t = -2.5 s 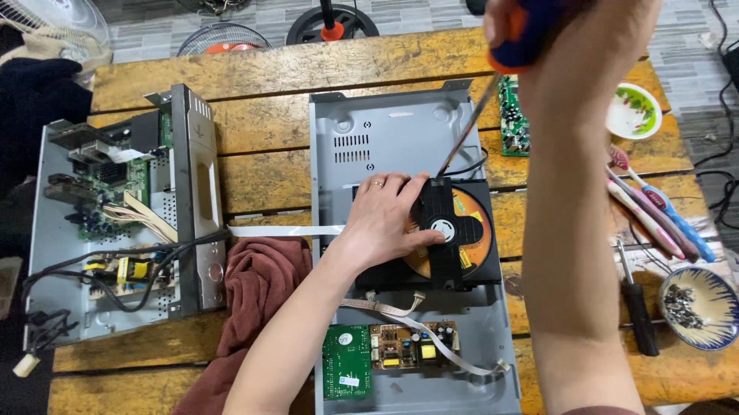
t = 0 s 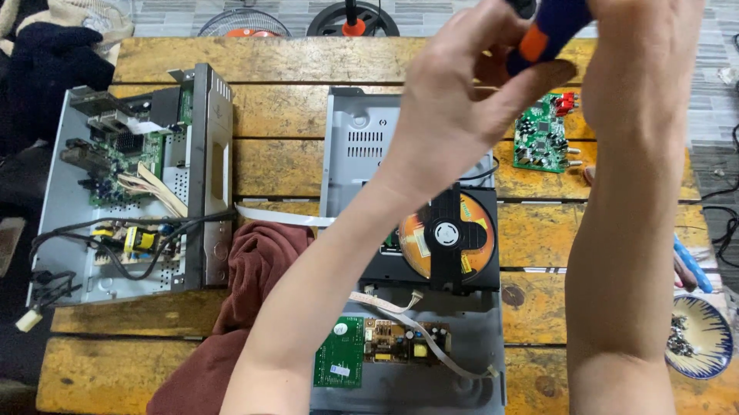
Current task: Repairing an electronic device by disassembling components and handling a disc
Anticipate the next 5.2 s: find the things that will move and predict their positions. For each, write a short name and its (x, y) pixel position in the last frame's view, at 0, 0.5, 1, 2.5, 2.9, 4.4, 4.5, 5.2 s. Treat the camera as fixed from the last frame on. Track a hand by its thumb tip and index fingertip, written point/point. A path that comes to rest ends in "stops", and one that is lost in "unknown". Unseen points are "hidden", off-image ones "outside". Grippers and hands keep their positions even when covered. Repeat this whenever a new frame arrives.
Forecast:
blue and orange screwdriver: (516, 62) (503, 73) (493, 82) (516, 101) (623, 39) (533, 250) stops
black screwdriver: (617, 308) (617, 308) (617, 308) (617, 308) (617, 308) (617, 308) (617, 308) (646, 288)
left hand: (565, 75)/(534, 57) (569, 145)/(539, 45) (433, 277)/(475, 269) (364, 208)/(368, 183) stops

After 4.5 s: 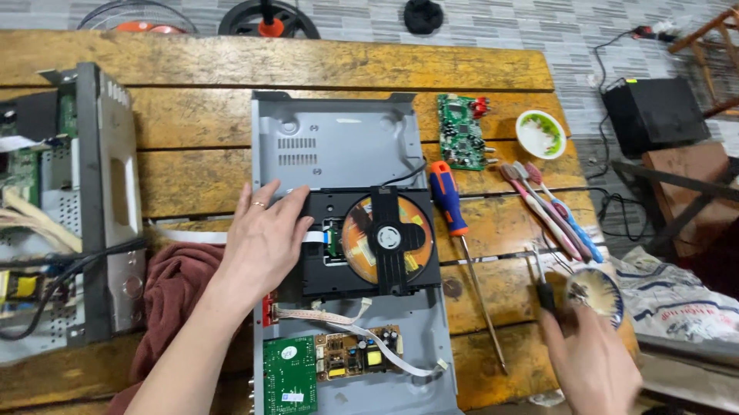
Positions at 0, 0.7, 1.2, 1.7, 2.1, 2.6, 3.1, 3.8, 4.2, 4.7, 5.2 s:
black screwdriver: (545, 294) (574, 270) (397, 119) (377, 125) (369, 130) (363, 136) (402, 141) (407, 142) (403, 142) (405, 142) (396, 156)
left hand: (308, 220)/(304, 190) (310, 216)/(305, 187) (313, 217)/(303, 186) (317, 217)/(306, 189) (318, 216)/(305, 189) (318, 216)/(306, 188) (371, 174)/(378, 147) (404, 169)/(403, 160) (410, 172)/(399, 162) (416, 173)/(411, 152) (416, 169)/(413, 151)
right hand: (541, 308)/(560, 312) (634, 293)/(633, 279) (458, 103)/(460, 102) (427, 117)/(432, 112) (428, 119)/(431, 113) (415, 124)/(422, 117) (409, 139)/(417, 128) (407, 154)/(407, 141) (397, 151)/(408, 150) (407, 148)/(420, 129) (405, 147)/(428, 130)

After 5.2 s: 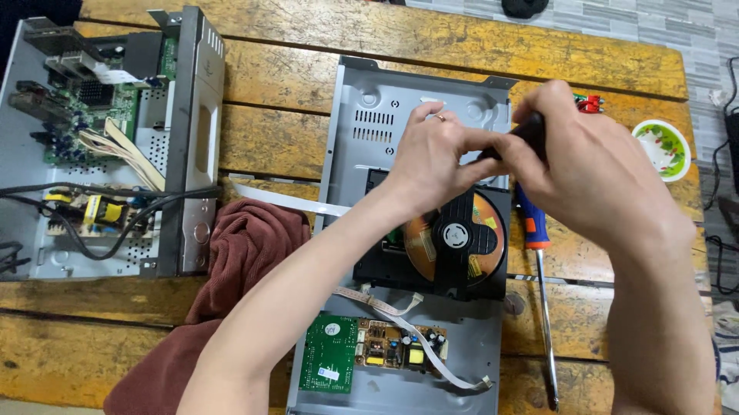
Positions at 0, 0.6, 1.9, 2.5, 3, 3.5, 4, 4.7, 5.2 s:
left hand: (506, 167)/(506, 145) (510, 170)/(495, 148) (495, 163)/(507, 143) (490, 168)/(504, 141) (488, 174)/(503, 146) (491, 175)/(507, 146) (492, 173)/(501, 149) (489, 176)/(500, 149) (488, 179)/(500, 148)
right hand: (503, 140)/(534, 123) (502, 145)/(530, 133) (526, 145)/(514, 103) (519, 158)/(531, 98) (509, 149)/(527, 122) (520, 149)/(527, 109) (510, 142)/(537, 107) (517, 143)/(542, 107) (515, 144)/(532, 115)

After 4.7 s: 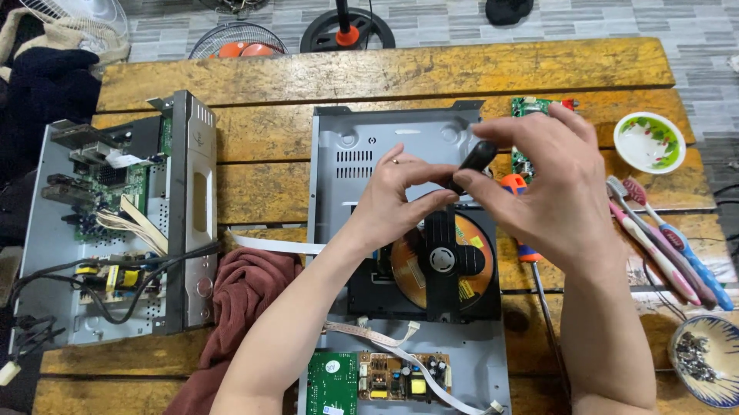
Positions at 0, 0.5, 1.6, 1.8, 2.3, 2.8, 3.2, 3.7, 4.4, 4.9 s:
black screwdriver: (469, 169) (472, 172) (480, 181) (489, 179) (474, 180) (474, 176) (472, 177) (465, 182) (469, 177) (569, 134)
left hand: (456, 200)/(462, 173) (456, 202)/(462, 172) (441, 202)/(437, 200) (437, 202)/(437, 205) (429, 203)/(440, 202) (430, 205)/(439, 201) (430, 205)/(441, 201) (431, 205)/(441, 200) (445, 201)/(439, 198) (474, 203)/(473, 207)
right hand: (462, 172)/(477, 137) (461, 173)/(470, 145) (484, 180)/(489, 154) (492, 180)/(502, 145) (486, 163)/(484, 142) (487, 159)/(485, 141) (481, 165)/(480, 142) (454, 181)/(460, 154) (468, 178)/(462, 145) (574, 116)/(619, 82)

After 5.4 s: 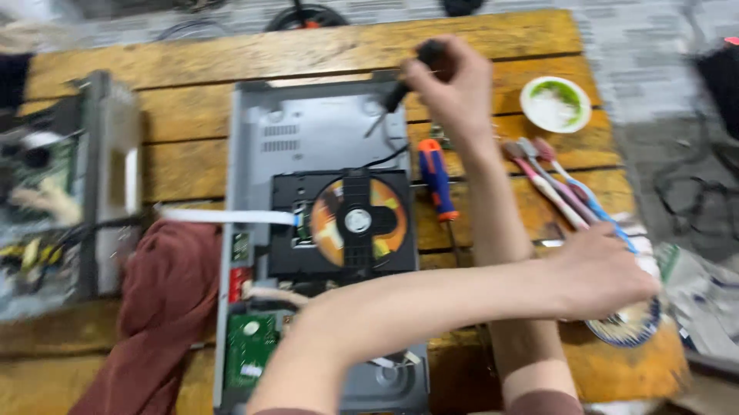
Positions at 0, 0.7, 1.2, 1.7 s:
black screwdriver: (402, 90) (424, 81) (459, 80) (453, 84)
left hand: (622, 286)/(627, 298) (485, 242)/(500, 251) (393, 239)/(359, 178) (378, 228)/(356, 171)
right hand: (406, 64)/(412, 54) (429, 51)/(438, 39) (463, 43)/(487, 29) (454, 50)/(478, 31)

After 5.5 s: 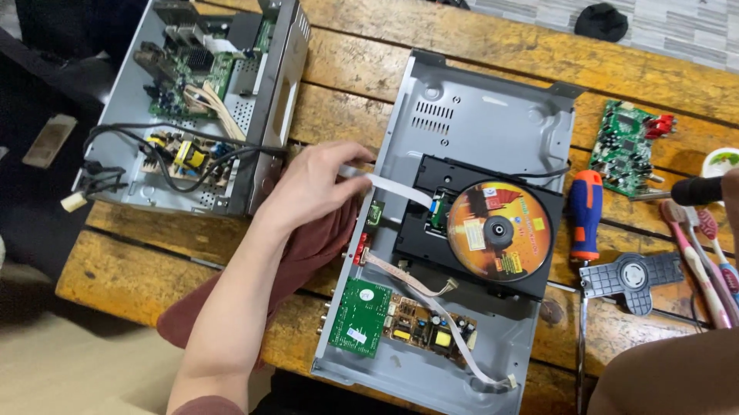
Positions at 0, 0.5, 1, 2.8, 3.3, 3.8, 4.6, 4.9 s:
black screwdriver: hidden (662, 219) (699, 256) hidden hidden (734, 265) (572, 331) (561, 325)
orange printed disc: (499, 232) (499, 232) (495, 232) (666, 261) (663, 268) (656, 263) stops
left hand: (370, 186)/(374, 172) (365, 148)/(367, 144) (454, 208)/(440, 203) (647, 252)/(658, 219) (647, 245)/(663, 220) (384, 190)/(380, 142) (388, 210)/(386, 157) (389, 213)/(386, 158)

